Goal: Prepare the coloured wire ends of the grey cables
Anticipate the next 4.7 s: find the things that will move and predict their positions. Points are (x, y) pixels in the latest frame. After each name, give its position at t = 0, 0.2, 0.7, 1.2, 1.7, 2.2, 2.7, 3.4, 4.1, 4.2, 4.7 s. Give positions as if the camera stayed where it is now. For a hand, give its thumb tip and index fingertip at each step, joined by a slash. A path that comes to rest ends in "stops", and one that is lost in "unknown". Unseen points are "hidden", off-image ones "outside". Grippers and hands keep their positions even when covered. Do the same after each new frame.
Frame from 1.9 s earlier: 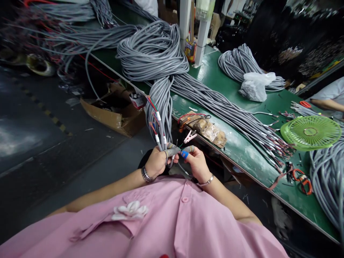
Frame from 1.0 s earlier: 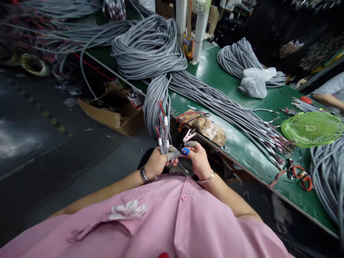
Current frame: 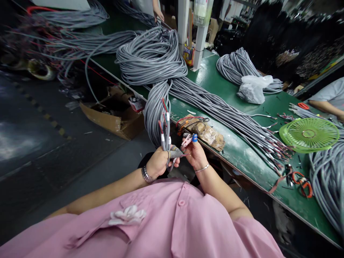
bunch of grey cables with coloured wire ends: (166, 140) (166, 140) (163, 140) (162, 141) (161, 141) (162, 142) (162, 145) stops
right hand: (194, 134)/(186, 136) (199, 135)/(186, 138) (194, 136)/(186, 137) (198, 135)/(188, 139) (193, 136)/(187, 138) (195, 137)/(189, 140) (183, 154)/(183, 154) (184, 159)/(185, 154) (182, 154)/(183, 155) (181, 154)/(181, 154) (179, 151)/(179, 153)

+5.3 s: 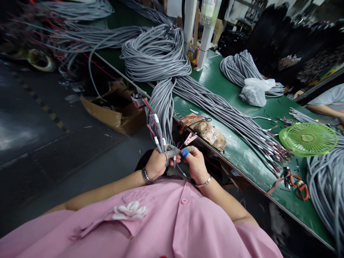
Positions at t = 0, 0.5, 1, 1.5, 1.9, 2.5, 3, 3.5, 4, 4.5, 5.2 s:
bunch of grey cables with coloured wire ends: (160, 141) (167, 137) (174, 137) (169, 136) (170, 137) (167, 137) (167, 137) (168, 138) (163, 138) (167, 139) (176, 149)
left hand: (178, 151)/(176, 152) (182, 152)/(179, 153) (186, 152)/(183, 155) (183, 151)/(180, 152) (184, 150)/(182, 152) (184, 150)/(181, 152) (184, 150)/(182, 152) (184, 151)/(181, 153) (182, 149)/(179, 150) (184, 149)/(181, 151) (183, 164)/(181, 167)
right hand: (183, 152)/(184, 152) (199, 136)/(188, 141) (198, 134)/(188, 136) (195, 136)/(189, 138) (196, 134)/(189, 136) (197, 135)/(190, 136) (199, 136)/(186, 138) (199, 134)/(189, 137) (197, 136)/(189, 137) (196, 132)/(190, 135) (180, 159)/(182, 157)

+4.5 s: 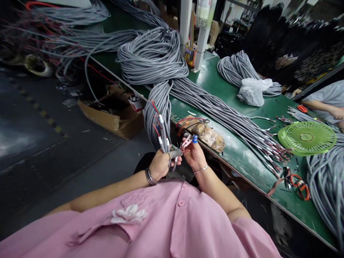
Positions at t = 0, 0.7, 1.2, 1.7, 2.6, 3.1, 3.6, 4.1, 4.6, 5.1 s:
bunch of grey cables with coloured wire ends: (164, 142) (173, 152) (165, 147) (160, 145) (166, 145) (162, 144) (162, 141) (168, 141) (162, 142) (165, 141)
left hand: (181, 152)/(178, 154) (181, 167)/(178, 170) (180, 159)/(179, 162) (177, 156)/(177, 158) (180, 161)/(178, 164) (178, 156)/(177, 158) (179, 153)/(179, 155) (184, 154)/(182, 157) (180, 155)/(180, 157) (183, 153)/(183, 154)
right hand: (194, 134)/(187, 137) (178, 162)/(179, 161) (182, 156)/(182, 157) (179, 153)/(181, 154) (178, 152)/(179, 154) (180, 151)/(181, 154) (195, 137)/(185, 141) (193, 137)/(186, 139) (192, 139)/(187, 142) (194, 137)/(186, 141)

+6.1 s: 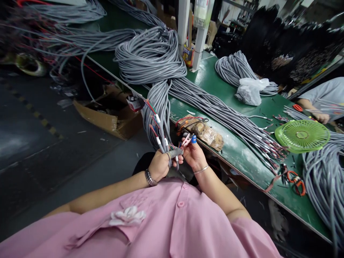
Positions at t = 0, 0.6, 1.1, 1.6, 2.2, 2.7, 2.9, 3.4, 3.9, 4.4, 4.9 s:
bunch of grey cables with coloured wire ends: (162, 141) (159, 142) (160, 142) (158, 144) (157, 143) (162, 144) (161, 145) (156, 147) (158, 148) (156, 150) (162, 145)
left hand: (182, 150)/(180, 152) (180, 150)/(179, 151) (181, 149)/(181, 151) (179, 152)/(178, 154) (179, 148)/(179, 150) (181, 151)/(181, 152) (180, 153)/(180, 153) (177, 154)/(177, 155) (177, 157)/(178, 157) (178, 158)/(180, 156) (182, 156)/(182, 153)
right hand: (192, 135)/(187, 139) (194, 136)/(189, 137) (195, 133)/(186, 138) (199, 136)/(187, 139) (194, 136)/(187, 138) (192, 134)/(187, 137) (194, 135)/(186, 138) (186, 151)/(182, 153) (183, 150)/(184, 154) (195, 137)/(187, 142) (194, 135)/(185, 139)

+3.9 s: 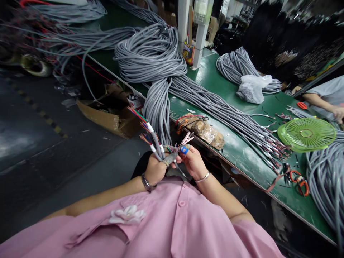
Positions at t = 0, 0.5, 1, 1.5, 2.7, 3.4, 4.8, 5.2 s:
bunch of grey cables with coloured wire ends: (157, 146) (156, 149) (161, 144) (153, 148) (150, 149) (166, 164) (131, 166) (133, 164)
left hand: (177, 156)/(178, 156) (178, 157)/(180, 154) (181, 155)/(182, 151) (175, 157)/(176, 154) (170, 168)/(173, 158) (172, 177)/(175, 173) (147, 167)/(152, 153) (156, 168)/(161, 154)
right hand: (182, 148)/(184, 152) (195, 136)/(187, 140) (194, 134)/(185, 138) (198, 140)/(190, 145) (177, 170)/(177, 171) (168, 173)/(165, 168) (162, 177)/(159, 167) (171, 170)/(167, 167)

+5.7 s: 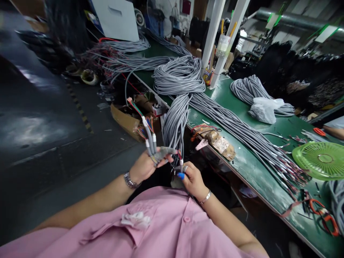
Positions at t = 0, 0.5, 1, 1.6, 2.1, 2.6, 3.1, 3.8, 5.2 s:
bunch of grey cables with coloured wire ends: (152, 143) (171, 153) (182, 159) (186, 154) (174, 144) (181, 151) (178, 149) (180, 147) (187, 140)
left hand: (166, 151)/(171, 153) (185, 162)/(184, 164) (188, 174)/(184, 175) (193, 166)/(189, 170) (186, 156)/(185, 158) (189, 165)/(185, 166) (187, 161)/(185, 167) (188, 161)/(186, 166) (195, 155)/(192, 157)
right hand: (181, 174)/(178, 173) (182, 172)/(181, 171) (189, 166)/(189, 163) (194, 160)/(194, 160) (189, 160)/(191, 161) (187, 157)/(189, 158) (190, 159)/(190, 158) (191, 155)/(190, 157) (208, 140)/(200, 142)

